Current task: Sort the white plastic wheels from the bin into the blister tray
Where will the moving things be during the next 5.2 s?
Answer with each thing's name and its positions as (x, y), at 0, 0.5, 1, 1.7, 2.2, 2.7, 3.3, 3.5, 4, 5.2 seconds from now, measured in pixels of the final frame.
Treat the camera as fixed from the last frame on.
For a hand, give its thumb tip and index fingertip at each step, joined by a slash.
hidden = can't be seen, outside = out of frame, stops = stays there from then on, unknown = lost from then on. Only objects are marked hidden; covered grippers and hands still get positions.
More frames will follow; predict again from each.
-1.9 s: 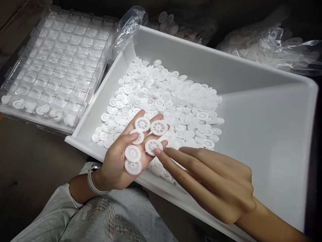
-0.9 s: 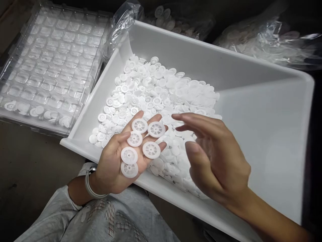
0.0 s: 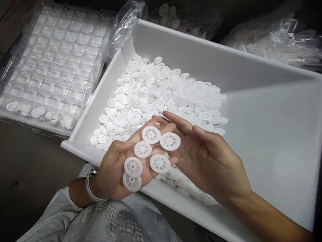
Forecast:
handful of white plastic wheels: (148, 155) (146, 153) (150, 153) (143, 162) (140, 180) (150, 191) (157, 186) hidden hidden hidden
bunch of four white plastic wheels: (156, 147) (154, 146) (157, 146) (152, 150) (188, 135) (182, 137) (190, 143) (193, 146) (197, 154) hidden
left hand: (137, 136)/(161, 117) (135, 136)/(152, 118) (138, 135)/(161, 123) (149, 135)/(178, 135) (167, 157)/(173, 140) (187, 168)/(203, 148) (170, 155)/(191, 152) (171, 160)/(188, 166) (169, 173)/(181, 162) (89, 147)/(95, 138)
right hand: (190, 126)/(163, 114) (192, 122)/(201, 145) (184, 171)/(174, 136) (151, 152)/(144, 144) (193, 114)/(177, 117) (189, 122)/(173, 123) (236, 127)/(175, 114) (240, 130)/(176, 114) (243, 136)/(178, 121) (66, 116)/(70, 110)

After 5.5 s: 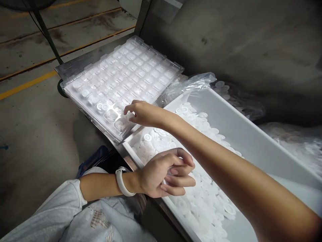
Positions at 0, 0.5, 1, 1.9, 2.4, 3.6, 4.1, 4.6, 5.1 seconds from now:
handful of white plastic wheels: hidden hidden (175, 170) (207, 218) (203, 213) (204, 210) (202, 209) (209, 207) (213, 207)
white plastic wheel: hidden hidden hidden (230, 201) (223, 194) (222, 191) (220, 190) (224, 194) (228, 195)
white plastic wheel: hidden hidden hidden (268, 216) (268, 218) (247, 204) (249, 205) hidden hidden
left hand: (195, 167)/(184, 162) (188, 159)/(181, 158) (182, 153)/(187, 139) (232, 227)/(237, 184) (228, 221)/(227, 179) (228, 214)/(227, 175) (228, 213)/(223, 173) (226, 212)/(233, 180) (230, 214)/(242, 184)
right hand: (124, 120)/(124, 115) (125, 118)/(126, 112) (171, 164)/(172, 155) (251, 211)/(241, 199) (263, 220)/(257, 211) (285, 212)/(277, 210) (241, 215)/(257, 205) outside (231, 203)/(229, 210)

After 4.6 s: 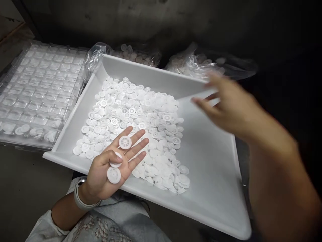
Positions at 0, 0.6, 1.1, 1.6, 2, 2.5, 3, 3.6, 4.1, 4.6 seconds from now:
handful of white plastic wheels: (117, 161) (117, 159) (118, 157) (122, 153) (125, 155) (124, 151) (124, 152) (126, 151) (123, 150) (110, 173)
white plastic wheel: (125, 143) (124, 142) (123, 141) (123, 141) (126, 142) (120, 140) (120, 141) (122, 140) (119, 140) hidden
left hand: (124, 157)/(132, 126) (125, 157)/(132, 126) (123, 157)/(130, 126) (123, 158)/(129, 125) (127, 156)/(132, 126) (122, 153)/(128, 123) (118, 157)/(129, 123) (117, 137)/(130, 124) (114, 135)/(125, 123) (104, 147)/(117, 133)
right hand: (190, 99)/(200, 73) (157, 140)/(160, 145) (139, 154)/(134, 153) (141, 177)/(134, 179) (130, 183)/(120, 178) (143, 170)/(131, 169) (141, 175)/(137, 182) (125, 176)/(121, 166) (138, 197)/(128, 162) (115, 168)/(120, 136)

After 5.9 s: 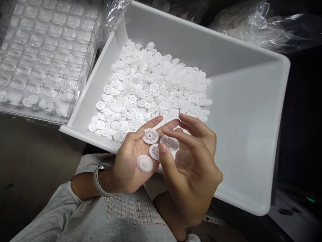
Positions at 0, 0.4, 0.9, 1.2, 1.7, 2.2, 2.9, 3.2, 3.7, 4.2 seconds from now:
handful of white plastic wheels: (154, 149) (156, 149) (156, 149) (155, 150) (155, 149) (156, 151) (160, 150) (160, 141) (157, 144) (156, 145)
white plastic wheel: (150, 136) (152, 135) (154, 137) (154, 137) (155, 136) (157, 137) hidden hidden hidden hidden
white plastic wheel: hidden hidden hidden hidden hidden hidden hidden (196, 112) (159, 124) (158, 124)
left hand: (146, 126)/(165, 116) (154, 131)/(168, 116) (151, 126)/(170, 118) (151, 128)/(170, 118) (152, 126)/(171, 117) (151, 126)/(176, 118) (148, 124)/(167, 114) (148, 115)/(166, 103) (153, 113)/(174, 100) (151, 116)/(166, 105)

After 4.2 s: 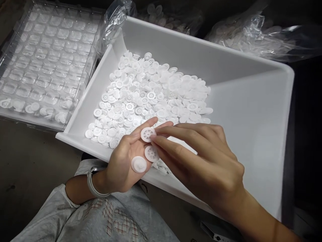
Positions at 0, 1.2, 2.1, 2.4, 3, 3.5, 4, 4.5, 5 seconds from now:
handful of white plastic wheels: (146, 155) (150, 156) (151, 159) (150, 157) (151, 152) (149, 146) (151, 144) (156, 145) (156, 147)
white plastic wheel: hidden hidden (159, 131) (153, 130) (153, 127) (151, 126) (154, 127) (157, 131) (158, 132)
left hand: (141, 127)/(158, 115) (140, 126)/(163, 119) (143, 127)/(171, 117) (141, 128)/(169, 116) (141, 127)/(163, 115) (139, 126)/(157, 116) (142, 127)/(160, 116) (141, 130)/(162, 120) (141, 129)/(165, 118)

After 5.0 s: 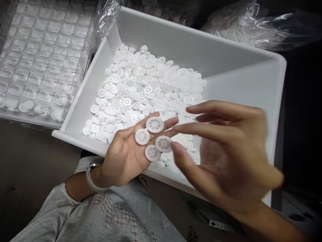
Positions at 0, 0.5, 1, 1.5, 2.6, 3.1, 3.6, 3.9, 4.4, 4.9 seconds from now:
handful of white plastic wheels: (153, 139) (155, 138) (155, 139) (191, 154) (165, 154) (164, 158) (174, 165) (178, 168) stops
left hand: (138, 122)/(162, 110) (130, 117)/(156, 107) (125, 117)/(164, 109) (243, 234)/(230, 156) (149, 163)/(168, 152) (143, 162)/(161, 151) (145, 172)/(170, 170) (156, 170)/(172, 164) (163, 170)/(165, 168) unknown

